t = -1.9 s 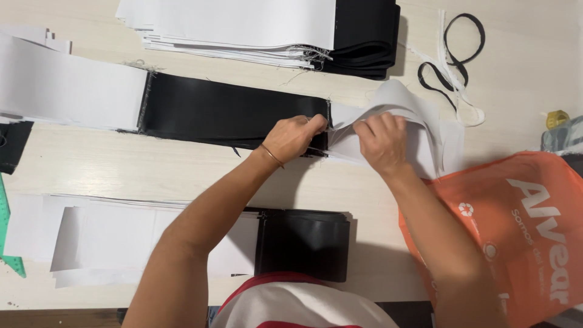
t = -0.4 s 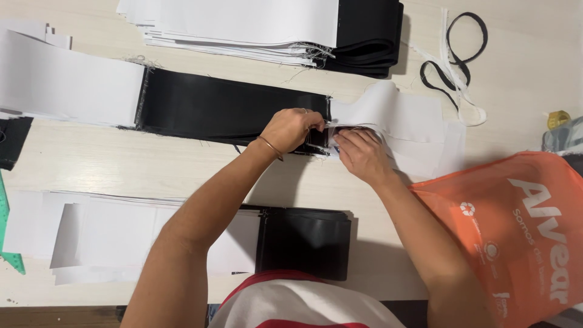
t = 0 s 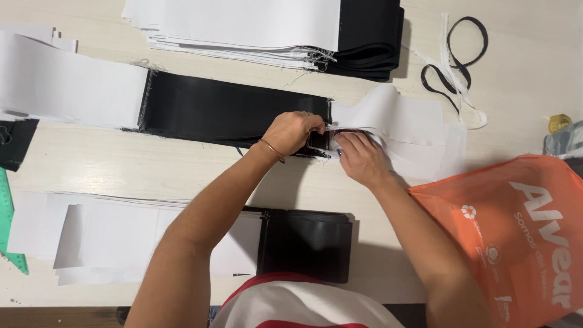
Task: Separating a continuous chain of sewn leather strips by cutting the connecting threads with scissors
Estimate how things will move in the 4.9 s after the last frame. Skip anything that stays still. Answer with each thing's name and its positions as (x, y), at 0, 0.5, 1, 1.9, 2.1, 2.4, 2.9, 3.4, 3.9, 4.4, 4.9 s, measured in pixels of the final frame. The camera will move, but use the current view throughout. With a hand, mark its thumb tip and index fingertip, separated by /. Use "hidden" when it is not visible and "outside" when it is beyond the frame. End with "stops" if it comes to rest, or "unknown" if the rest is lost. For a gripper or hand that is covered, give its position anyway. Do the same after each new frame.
left hand: (312, 127)/(317, 132) (311, 126)/(316, 132) (311, 126)/(317, 131) (323, 124)/(327, 129) (315, 120)/(330, 125) (320, 127)/(331, 124) (312, 119)/(325, 113) (323, 134)/(319, 129) (321, 122)/(320, 125) (318, 119)/(320, 122) (316, 124)/(320, 128)
right hand: (342, 148)/(337, 137) (333, 148)/(331, 143) (347, 144)/(338, 135) (359, 130)/(361, 129) (333, 152)/(336, 133) (345, 141)/(339, 139) (378, 126)/(367, 126) (381, 116)/(373, 116) (333, 147)/(336, 136) (342, 141)/(335, 131) (377, 113)/(374, 116)

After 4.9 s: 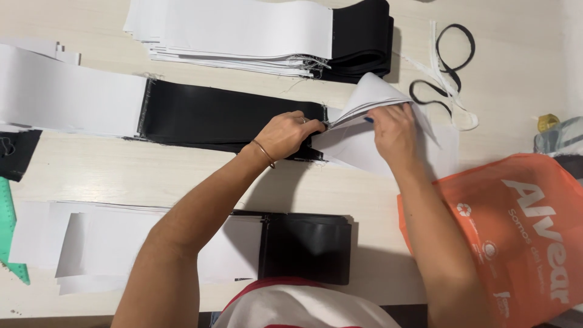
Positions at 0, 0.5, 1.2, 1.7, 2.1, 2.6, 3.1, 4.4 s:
bunch of black-and-white sewn strips: (235, 115) (235, 114) (235, 115) (235, 114) (236, 113) (241, 114) (240, 116) (249, 117)
left hand: (312, 127)/(317, 130) (313, 133)/(319, 132) (307, 129)/(312, 130) (318, 132)/(317, 134) (313, 136)/(321, 135) (320, 138)/(326, 134) (320, 129)/(330, 132) (325, 128)/(330, 126)
right hand: (371, 115)/(369, 118) (368, 122)/(373, 109) (375, 124)/(366, 123) (381, 119)/(384, 116) (338, 157)/(336, 145) (353, 131)/(353, 130) (343, 154)/(345, 141) (351, 137)/(359, 137)

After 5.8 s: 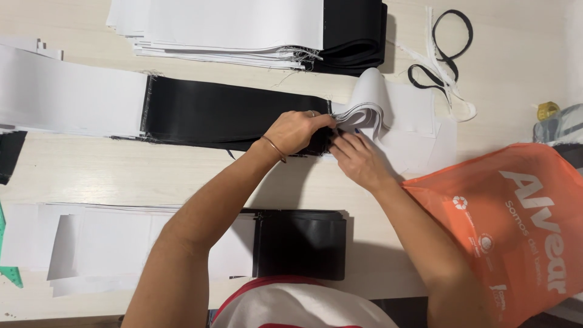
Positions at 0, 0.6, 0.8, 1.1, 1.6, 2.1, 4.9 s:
bunch of black-and-white sewn strips: (239, 112) (240, 110) (239, 111) (239, 110) (244, 111) (244, 121) (269, 17)
left hand: (319, 124)/(332, 125) (318, 126)/(327, 130) (317, 125)/(324, 130) (318, 131)/(324, 129) (319, 122)/(337, 113) (271, 146)/(274, 133) outside
right hand: (338, 152)/(334, 147) (347, 140)/(344, 137) (370, 138)/(367, 134) (415, 111)/(416, 114) (420, 69)/(423, 73) (363, 134)/(357, 133) (343, 21)/outside

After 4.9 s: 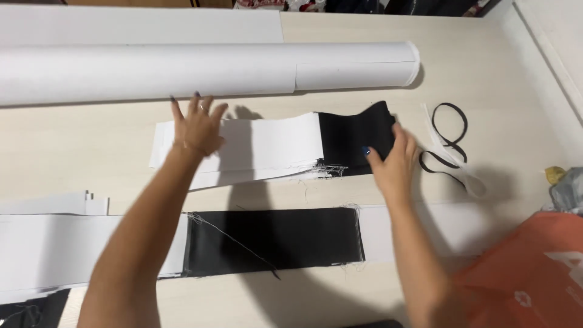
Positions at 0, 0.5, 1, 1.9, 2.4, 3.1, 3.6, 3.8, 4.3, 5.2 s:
bunch of black-and-white sewn strips: (273, 240) (273, 240) (273, 240) (267, 237) (259, 236) (267, 239) (261, 237) (263, 238) (271, 239) (274, 241)
left hand: (223, 142)/(226, 107) (305, 279)/(302, 249) (312, 270)/(319, 253) (337, 242)/(338, 240) (332, 252)/(334, 252) (344, 259)/(348, 259) (342, 239)/(342, 235) (341, 244)/(343, 239) (355, 248)/(354, 245) (359, 252)/(364, 245)

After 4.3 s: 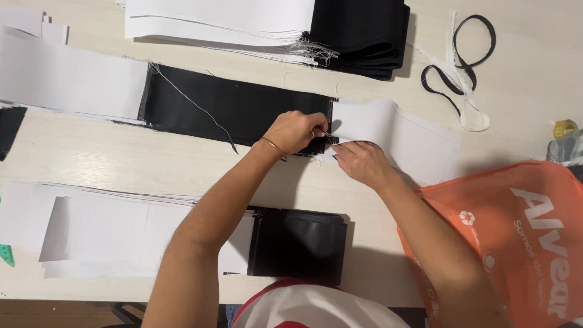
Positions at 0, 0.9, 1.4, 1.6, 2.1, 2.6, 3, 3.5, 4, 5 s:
bunch of black-and-white sewn strips: (239, 108) (240, 110) (238, 109) (230, 107) stops
left hand: (320, 132)/(320, 130) (322, 137)/(330, 132) (321, 122)/(318, 127) (313, 136)/(315, 137) (311, 160)/(315, 141) (312, 149)/(316, 139) (313, 143)/(316, 138) (313, 148)/(316, 139) (312, 131)/(311, 133) (306, 157)/(313, 138)
right hand: (338, 154)/(336, 149) (354, 134)/(355, 132) (326, 157)/(328, 147) (329, 156)/(328, 142) (329, 157)/(327, 143) (333, 159)/(331, 142) (329, 151)/(329, 138) (340, 146)/(331, 140) (347, 128)/(349, 130) (360, 158)/(356, 143)

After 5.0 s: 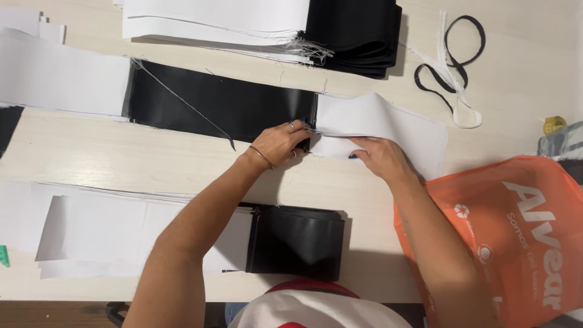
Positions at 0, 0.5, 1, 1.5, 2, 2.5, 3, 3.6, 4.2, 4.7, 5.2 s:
bunch of black-and-white sewn strips: (223, 105) (224, 103) (223, 104) (223, 104) (218, 101) (211, 100) (204, 100) (204, 101) (208, 103) (219, 102) (217, 103)
left hand: (302, 153)/(309, 135) (306, 147)/(306, 140) (307, 144)/(304, 140) (308, 131)/(302, 133) (300, 126)/(305, 126) (293, 126)/(297, 129) (286, 149)/(289, 136) (288, 139)/(289, 131) (291, 134)/(295, 131) (303, 153)/(304, 136) (303, 133)/(301, 132)
right hand: (356, 155)/(351, 140) (341, 158)/(344, 141) (329, 157)/(334, 139) (336, 143)/(334, 139) (340, 125)/(333, 125) (316, 146)/(312, 134) (316, 145)/(318, 139) (303, 151)/(311, 137) (326, 129)/(327, 132) (326, 147)/(327, 134) (340, 141)/(333, 134)

